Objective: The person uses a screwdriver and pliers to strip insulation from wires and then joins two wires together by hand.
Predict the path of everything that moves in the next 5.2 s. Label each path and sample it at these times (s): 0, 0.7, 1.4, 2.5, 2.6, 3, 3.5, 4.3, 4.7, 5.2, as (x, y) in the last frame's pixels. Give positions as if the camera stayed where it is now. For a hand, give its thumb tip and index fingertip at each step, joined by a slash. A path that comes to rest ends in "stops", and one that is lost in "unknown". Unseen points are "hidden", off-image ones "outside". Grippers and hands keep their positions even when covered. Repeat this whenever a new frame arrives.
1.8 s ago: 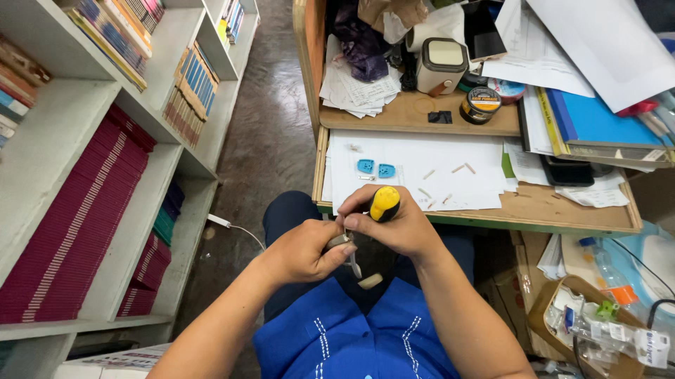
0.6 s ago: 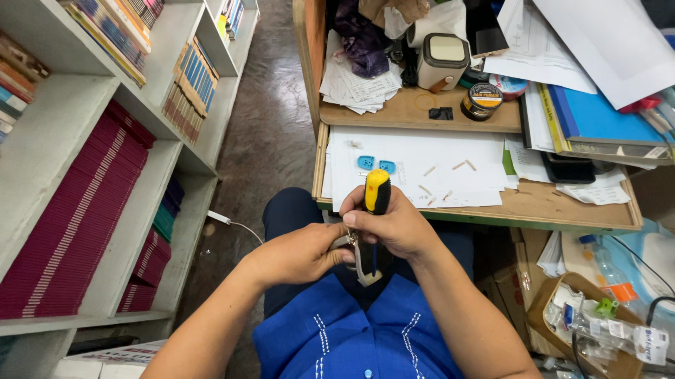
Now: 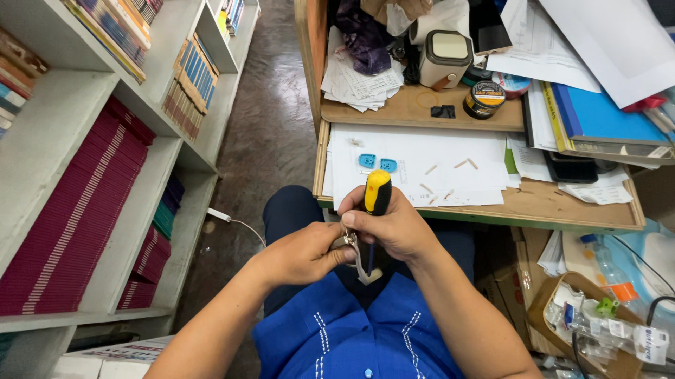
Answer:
yellow and black screwdriver: (377, 205) (374, 207) (498, 171) (484, 177) (484, 178) (491, 202) (493, 203) (497, 206) (496, 217) (507, 228)
pliers with orange and black handles: (339, 242) (337, 244) (328, 232) (338, 228) (340, 228) (345, 231) (347, 232) (346, 238) (349, 241) (351, 243)
left hand: (364, 250)/(352, 249) (360, 250)/(339, 254) (348, 237)/(328, 241) (361, 232)/(342, 238) (362, 233)/(344, 238) (365, 236)/(355, 235) (367, 237)/(354, 239) (367, 240)/(346, 245) (370, 245)/(352, 244) (372, 246)/(353, 250)
right hand: (341, 219)/(342, 212) (340, 221)/(341, 212) (517, 171)/(627, 131) (501, 171)/(603, 128) (505, 174)/(602, 128) (501, 204)/(628, 158) (498, 209)/(618, 156) (497, 209)/(644, 166) (494, 215)/(647, 192) (508, 228)/(661, 204)

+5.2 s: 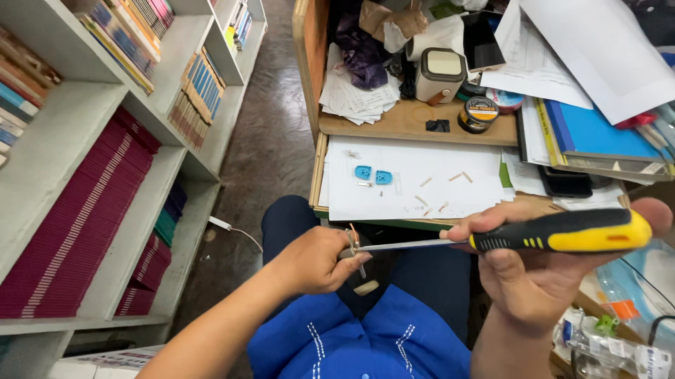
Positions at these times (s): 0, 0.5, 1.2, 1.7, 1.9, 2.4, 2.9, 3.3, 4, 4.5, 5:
yellow and black screwdriver: (498, 241) (500, 239) (398, 218) (425, 209) (427, 208) (431, 207) (432, 200) (418, 221) (417, 214) (410, 221) (420, 226)
pliers with orange and black handles: (346, 254) (346, 246) (344, 210) (355, 229) (351, 212) (319, 232) (324, 246) (320, 214) (326, 207) (317, 210) (332, 218)
white electrical cord with stripped end: (362, 270) (361, 265) (364, 235) (393, 239) (392, 249) (397, 252) (389, 235) (373, 227) (379, 252) (358, 230) (378, 251)
left hand: (366, 257)/(349, 261) (366, 248)/(350, 255) (366, 204)/(357, 215) (373, 248)/(379, 208) (362, 229)/(380, 195) (329, 240)/(340, 209) (337, 248)/(351, 217) (354, 197)/(336, 195) (364, 208)/(343, 193) (350, 201)/(325, 193) (355, 219)/(361, 198)
right hand: (498, 242)/(647, 220) (498, 235)/(662, 218) (366, 218)/(370, 208) (392, 199)/(393, 196) (394, 198)/(395, 185) (396, 200)/(400, 192) (394, 195)/(389, 183) (380, 204)/(381, 197) (375, 214)/(377, 206) (364, 225)/(378, 220) (388, 205)/(388, 203)

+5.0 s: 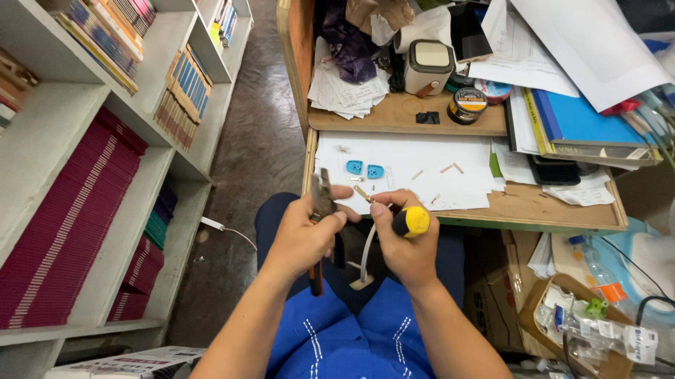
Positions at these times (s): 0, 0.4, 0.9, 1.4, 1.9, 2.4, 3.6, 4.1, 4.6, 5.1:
yellow and black screwdriver: (408, 222) (416, 218) (408, 212) (404, 208) (414, 208) (415, 213) (414, 222) (415, 228) (424, 211) (499, 191)
pliers with orange and black handles: (321, 217) (333, 216) (349, 210) (349, 207) (350, 210) (351, 217) (349, 221) (345, 229) (323, 224) (332, 233)
white electrical cord with stripped end: (367, 248) (376, 241) (377, 251) (372, 250) (378, 247) (380, 209) (375, 212) (370, 221) (357, 247) (359, 255)
left hand: (343, 216)/(349, 195) (354, 221)/(346, 203) (340, 220)/(352, 190) (333, 227)/(342, 196) (332, 225)/(342, 197) (328, 230)/(345, 201) (332, 232)/(344, 203) (338, 234)/(343, 212) (329, 227)/(322, 214) (344, 237)/(326, 233)
right hand: (375, 202)/(375, 200) (385, 193)/(385, 191) (380, 200)/(377, 200) (374, 203)/(373, 201) (376, 200)/(372, 200) (377, 209)/(375, 212) (377, 213)/(375, 215) (377, 218)/(373, 218) (397, 202)/(386, 182) (549, 173)/(562, 127)

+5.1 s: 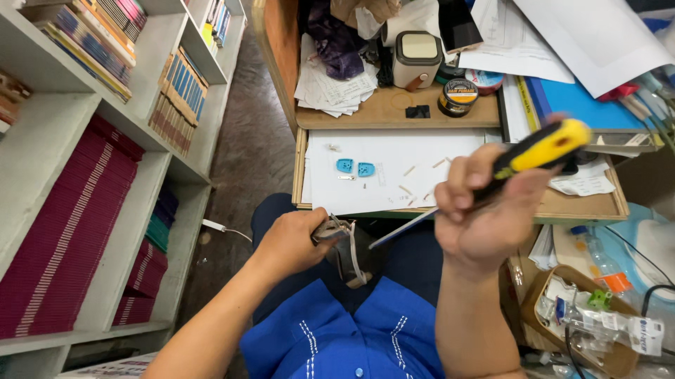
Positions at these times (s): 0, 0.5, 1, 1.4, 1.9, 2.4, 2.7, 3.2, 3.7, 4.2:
yellow and black screwdriver: (485, 187) (500, 188) (476, 211) (479, 222) (475, 228) (463, 216) (444, 218) (404, 233) (400, 242) (400, 247)
pliers with orange and black handles: (325, 234) (339, 241) (338, 255) (343, 273) (342, 289) (339, 279) (334, 276) (321, 281) (326, 285) (321, 278)
white electrical cord with stripped end: (353, 255) (365, 258) (367, 265) (371, 284) (367, 291) (363, 284) (358, 285) (348, 285) stops
left hand: (337, 237)/(319, 233) (358, 244)/(342, 244) (358, 262)/(341, 264) (368, 285)/(358, 279) (364, 298)/(363, 299) (354, 283)/(364, 282) (345, 282)/(343, 289) (338, 281)/(327, 289) (342, 287)/(335, 290) (337, 279)/(334, 280)
right hand: (534, 167)/(549, 117) (582, 197)/(577, 126) (562, 214)/(521, 171) (536, 221)/(575, 162) (531, 227)/(539, 168) (546, 204)/(535, 150) (510, 204)/(513, 152) (437, 232)/(459, 176) (416, 243)/(451, 189) (416, 260)/(460, 219)

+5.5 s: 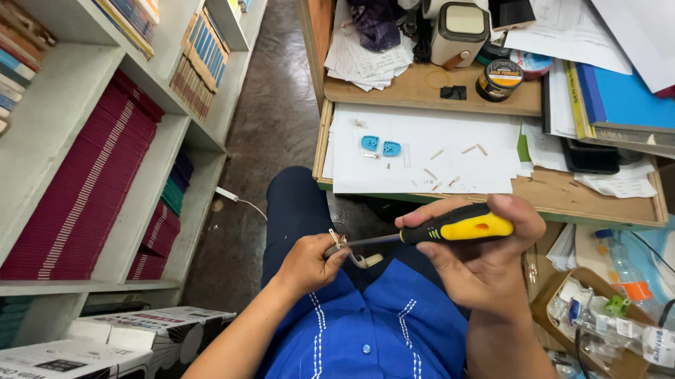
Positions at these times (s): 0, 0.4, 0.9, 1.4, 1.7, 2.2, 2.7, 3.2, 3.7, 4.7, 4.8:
yellow and black screwdriver: (422, 233) (425, 231) (431, 228) (444, 221) (439, 221) (441, 217) (524, 197) (469, 207) (460, 210) (423, 235) (420, 233)
pliers with orange and black handles: (331, 251) (334, 254) (335, 255) (332, 255) (336, 257) (335, 257) (337, 254) (298, 222) (292, 223) (266, 203) (267, 201)
white electrical cord with stripped end: (358, 262) (359, 262) (361, 262) (361, 265) (362, 266) (362, 265) (364, 262) (334, 237) (332, 237) (317, 223) (318, 224)
left hand: (347, 251)/(347, 251) (351, 254)/(350, 254) (351, 256)/(348, 256) (348, 255)/(339, 260) (353, 258)/(346, 261) (351, 258)/(343, 259) (355, 258)/(335, 260) (322, 228)/(296, 219) (319, 228)/(296, 216) (286, 211)/(264, 192) (286, 209)/(261, 190)
right hand: (425, 247)/(489, 210) (429, 241)/(486, 202) (432, 237)/(487, 196) (433, 231)/(486, 186) (434, 228)/(487, 181) (430, 225)/(486, 182) (545, 186)/outside (482, 211)/(572, 180) (475, 219)/(556, 194) (442, 256)/(421, 247) (443, 252)/(419, 237)

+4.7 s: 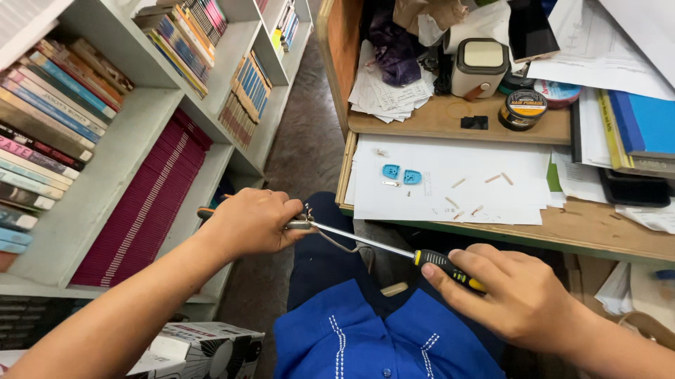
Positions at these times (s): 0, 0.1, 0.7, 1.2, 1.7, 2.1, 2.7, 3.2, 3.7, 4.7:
yellow and black screwdriver: (430, 260) (428, 257) (433, 259) (430, 261) (428, 255) (440, 241) (556, 193) (562, 186) stops
pliers with orange and black handles: (291, 224) (292, 223) (293, 224) (297, 225) (300, 217) (329, 220) (385, 230) (425, 214) (454, 216) (488, 196)
white electrical cord with stripped end: (337, 245) (338, 246) (338, 244) (341, 246) (344, 247) (365, 254) (414, 251) (443, 209) (484, 230) (501, 255)
left hand: (308, 233)/(290, 214) (309, 230)/(287, 212) (310, 234)/(289, 213) (312, 236)/(290, 215) (317, 228)/(297, 211) (345, 228)/(322, 216) (404, 238)/(389, 223) (445, 220)/(428, 214) (457, 229)/(471, 214) (497, 159)/(492, 136)
right hand: (451, 282)/(430, 272) (454, 278)/(427, 261) (442, 278)/(431, 271) (446, 275)/(427, 262) (448, 267)/(429, 256) (471, 261)/(446, 240) (557, 206)/(563, 188) (439, 236)/(453, 208) (488, 212)/(490, 201) (538, 204)/(536, 187)

